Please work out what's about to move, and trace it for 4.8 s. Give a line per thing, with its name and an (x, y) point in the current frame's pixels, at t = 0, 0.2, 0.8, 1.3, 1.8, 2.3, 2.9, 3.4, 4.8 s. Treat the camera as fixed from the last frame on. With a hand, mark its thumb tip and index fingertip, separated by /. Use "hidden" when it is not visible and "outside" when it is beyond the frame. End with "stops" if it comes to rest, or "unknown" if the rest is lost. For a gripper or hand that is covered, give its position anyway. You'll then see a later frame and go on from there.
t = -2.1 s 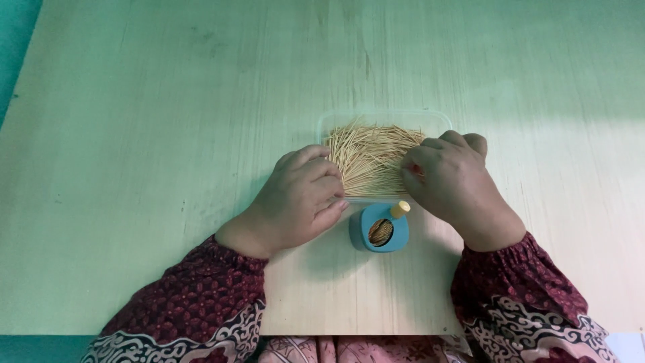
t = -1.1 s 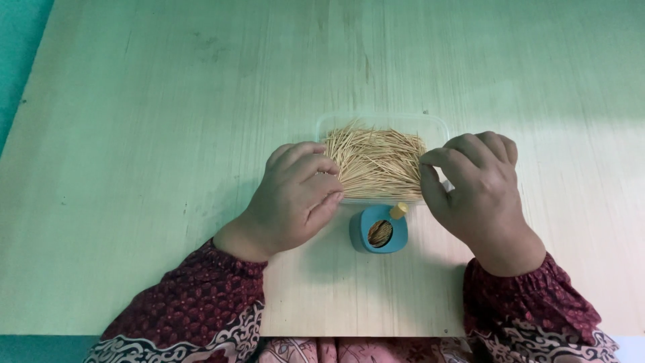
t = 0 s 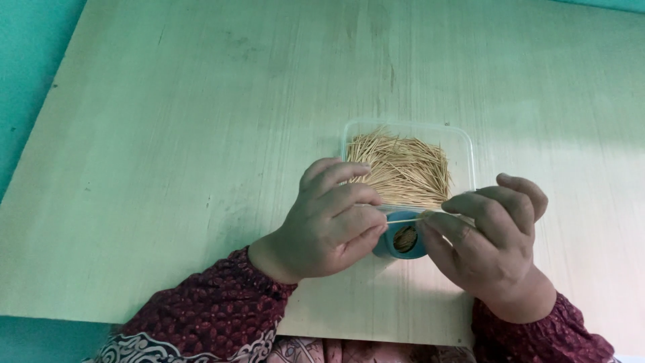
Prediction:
wooden toothpick: (403, 221) (405, 209) (403, 219) (401, 219) (402, 231) (399, 233) (387, 237) hidden (442, 232)
left hand: (385, 222)/(378, 225) (376, 207)/(369, 211) (385, 218)/(377, 221) (378, 225)/(370, 205) (387, 229)/(382, 228) (384, 230)/(377, 229) (390, 240)/(380, 243) (402, 243)/(394, 242) (388, 228)/(382, 224)
right hand: (421, 212)/(435, 222) (445, 199)/(443, 211) (425, 213)/(429, 217) (435, 213)/(437, 226) (421, 228)/(426, 236) (422, 229)/(423, 238) (400, 238)/(411, 238) (405, 241)/(406, 239) (462, 231)/(495, 238)

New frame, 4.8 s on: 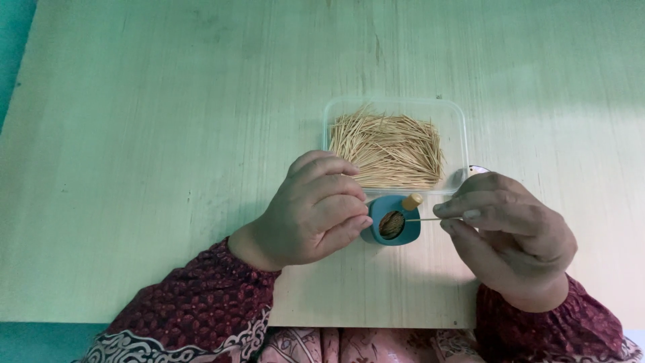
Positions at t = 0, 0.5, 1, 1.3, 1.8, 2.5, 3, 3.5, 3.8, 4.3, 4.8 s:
wooden toothpick: (425, 220) (411, 221) (396, 221) hidden hidden hidden hidden hidden hidden hidden hidden
left hand: (368, 219)/(363, 215) (373, 224)/(374, 220) (373, 222)/(375, 220) (374, 223)/(377, 221) (375, 223)/(375, 221) (389, 245)/(383, 207) (391, 242)/(388, 207) (386, 250)/(385, 211) (379, 242)/(381, 200) (359, 203)/(354, 173) (356, 195)/(348, 197)
right hand: (448, 218)/(479, 225) (424, 223)/(442, 227) (407, 222)/(414, 224) (402, 222)/(408, 224) (421, 210)/(404, 215) (412, 209)/(395, 218) (409, 204)/(394, 221) (502, 157)/(464, 159) (475, 147)/(454, 152) (464, 147)/(454, 148) (434, 162)/(448, 159)

